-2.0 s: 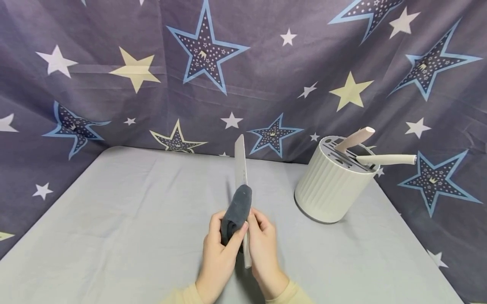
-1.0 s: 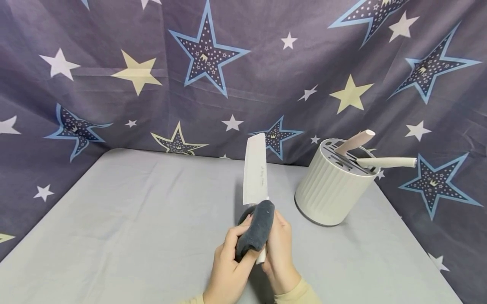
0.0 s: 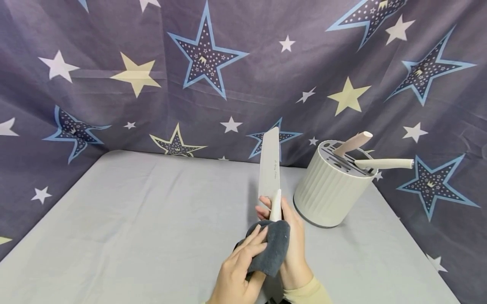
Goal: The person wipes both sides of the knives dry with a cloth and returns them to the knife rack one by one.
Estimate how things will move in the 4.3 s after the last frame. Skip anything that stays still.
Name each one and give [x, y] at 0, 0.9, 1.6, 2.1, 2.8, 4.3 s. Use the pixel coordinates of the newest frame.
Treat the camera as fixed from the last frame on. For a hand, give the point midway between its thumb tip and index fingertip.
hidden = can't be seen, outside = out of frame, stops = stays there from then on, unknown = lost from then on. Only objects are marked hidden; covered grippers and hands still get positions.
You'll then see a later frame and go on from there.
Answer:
white cleaver knife: [270, 186] [253, 191] [255, 192] [269, 188] [276, 188] [265, 189]
dark gray cloth: [270, 246] [255, 229] [257, 231] [266, 244] [271, 253] [228, 224]
left hand: [263, 250] [245, 232] [246, 235] [256, 248] [264, 255] [210, 198]
right hand: [270, 194] [256, 203] [256, 203] [271, 197] [278, 194] [264, 200]

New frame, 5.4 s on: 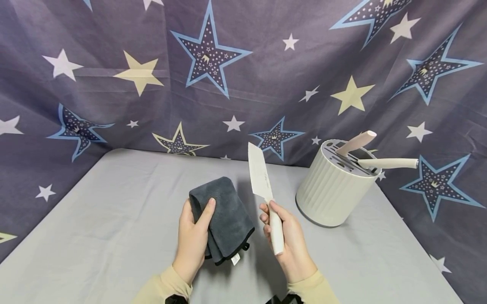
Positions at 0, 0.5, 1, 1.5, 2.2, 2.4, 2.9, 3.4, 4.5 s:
white cleaver knife: [263, 189] [260, 187] [259, 187] [253, 183] [255, 187] [255, 188] [260, 186] [269, 180] [264, 181]
dark gray cloth: [224, 220] [227, 221] [232, 222] [239, 220] [247, 227] [248, 228] [253, 236] [260, 242] [253, 220]
left hand: [206, 194] [210, 197] [221, 205] [238, 219] [246, 227] [246, 228] [251, 235] [257, 241] [245, 213]
right hand: [261, 201] [257, 201] [252, 203] [246, 206] [248, 205] [247, 205] [254, 198] [261, 192] [251, 199]

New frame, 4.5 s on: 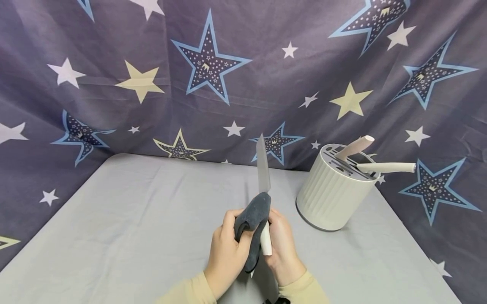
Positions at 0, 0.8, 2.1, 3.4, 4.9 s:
white cleaver knife: [264, 184] [264, 186] [276, 184] [284, 167] [318, 155]
dark gray cloth: [253, 223] [254, 223] [262, 252] [243, 256] [208, 237]
left hand: [246, 216] [248, 219] [255, 237] [233, 226] [195, 207]
right hand: [251, 202] [252, 204] [269, 190] [286, 179] [331, 157]

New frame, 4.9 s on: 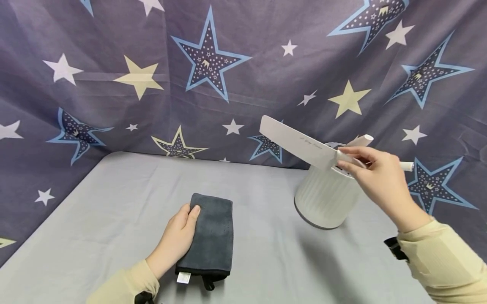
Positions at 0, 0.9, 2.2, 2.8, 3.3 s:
white cleaver knife: [318, 154] [373, 153] [382, 162] [409, 146] [403, 152]
left hand: [195, 206] [192, 215] stops
right hand: [331, 156] [391, 146] [382, 153] [353, 159] [358, 164]

